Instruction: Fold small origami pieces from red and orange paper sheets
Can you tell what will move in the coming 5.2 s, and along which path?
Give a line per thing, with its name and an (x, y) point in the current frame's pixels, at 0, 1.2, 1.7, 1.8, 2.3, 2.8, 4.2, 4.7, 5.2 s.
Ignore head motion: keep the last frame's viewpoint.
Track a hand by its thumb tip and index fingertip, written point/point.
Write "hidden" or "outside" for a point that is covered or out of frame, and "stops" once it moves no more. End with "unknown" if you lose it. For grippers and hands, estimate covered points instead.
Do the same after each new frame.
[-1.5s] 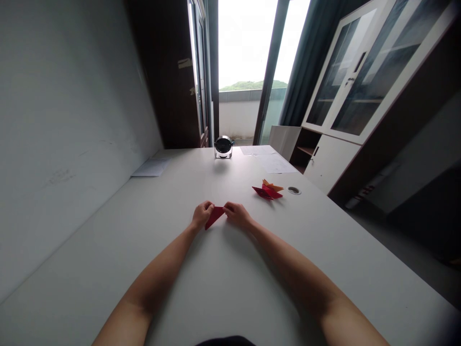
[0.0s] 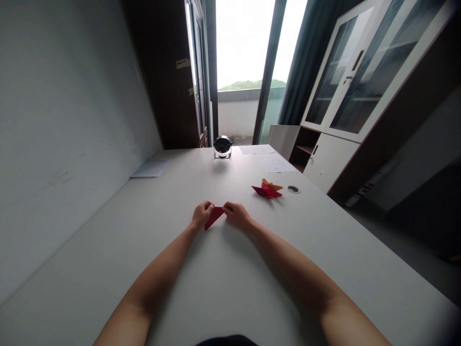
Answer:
folded red origami paper: (214, 215) (217, 212) (217, 210) (217, 210) (218, 209) (221, 209) (220, 214) (219, 210) (220, 206)
left hand: (214, 206)/(214, 210) (216, 206)/(216, 208) (214, 202)/(215, 207) (214, 201)/(215, 206) (216, 202)/(217, 209) (216, 202)/(215, 210) (219, 209)/(221, 206) (219, 209)/(220, 200) (215, 207)/(216, 202)
right hand: (224, 210)/(224, 213) (226, 205)/(226, 208) (224, 206)/(222, 207) (223, 208)/(220, 208) (222, 206)/(220, 207) (223, 208)/(220, 206) (224, 210)/(221, 209) (228, 206)/(226, 204) (227, 204)/(226, 203)

